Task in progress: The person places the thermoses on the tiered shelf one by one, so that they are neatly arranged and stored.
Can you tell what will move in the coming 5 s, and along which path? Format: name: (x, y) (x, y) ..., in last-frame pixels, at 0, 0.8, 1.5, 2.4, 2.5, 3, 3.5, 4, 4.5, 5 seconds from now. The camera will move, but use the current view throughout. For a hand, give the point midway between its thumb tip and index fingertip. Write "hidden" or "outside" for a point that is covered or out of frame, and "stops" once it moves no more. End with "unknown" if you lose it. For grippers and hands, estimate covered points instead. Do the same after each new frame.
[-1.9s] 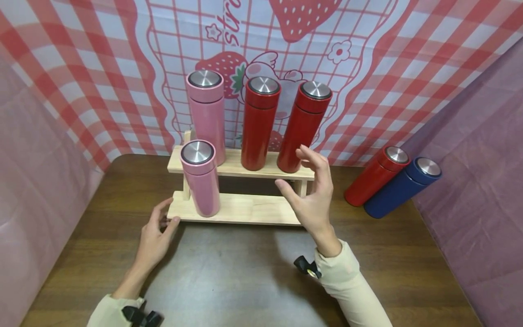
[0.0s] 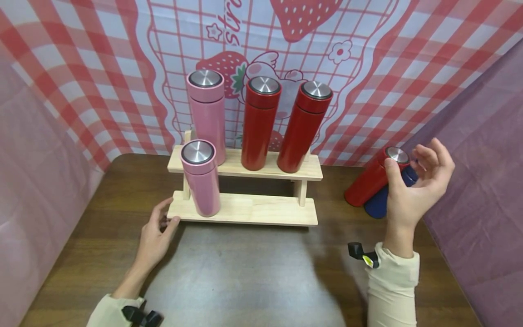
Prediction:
right hand: (415, 149) (442, 155) (443, 159) (428, 163) (428, 163) (423, 165) (422, 166) (422, 166) (423, 165) (430, 166)

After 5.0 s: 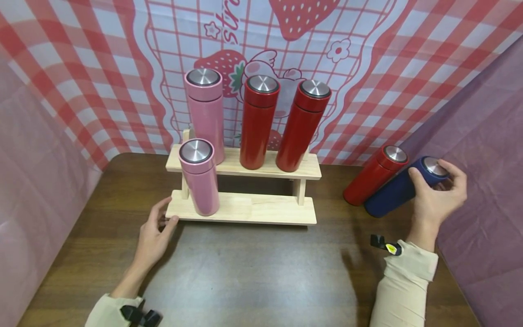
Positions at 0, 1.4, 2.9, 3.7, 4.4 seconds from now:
blue thermos: (402, 187) (403, 186) (326, 185) (290, 186) (270, 182)
right hand: (428, 164) (432, 160) (343, 163) (299, 164) (276, 159)

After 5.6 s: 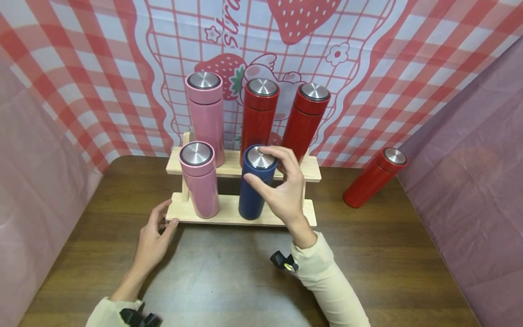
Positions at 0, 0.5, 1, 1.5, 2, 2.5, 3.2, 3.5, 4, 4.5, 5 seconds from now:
right hand: (258, 161) (257, 162) (257, 162) (261, 159) (279, 156) (305, 156) (346, 156) (363, 154) (384, 151) (400, 151) (405, 152)

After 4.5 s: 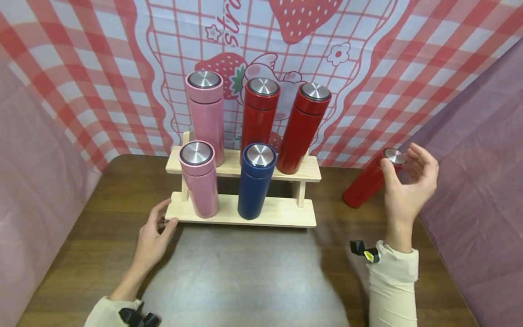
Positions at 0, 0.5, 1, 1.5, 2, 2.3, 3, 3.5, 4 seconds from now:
right hand: (400, 152) (405, 153) (402, 155) (395, 158) (393, 159) (392, 159) (392, 159) (392, 159) (395, 156)

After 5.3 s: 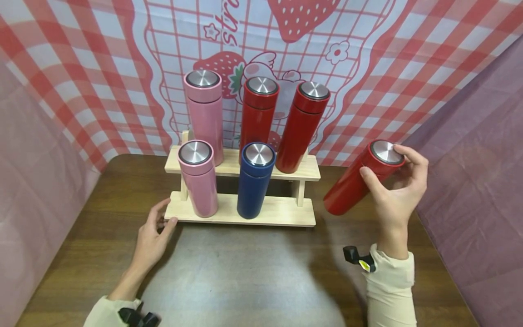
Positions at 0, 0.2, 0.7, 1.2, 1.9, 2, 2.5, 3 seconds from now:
red thermos: (362, 178) (357, 178) (339, 179) (321, 180) (304, 182) (303, 182) (300, 185) (299, 187)
right hand: (383, 157) (378, 158) (359, 160) (337, 160) (316, 165) (315, 166) (312, 167) (311, 168)

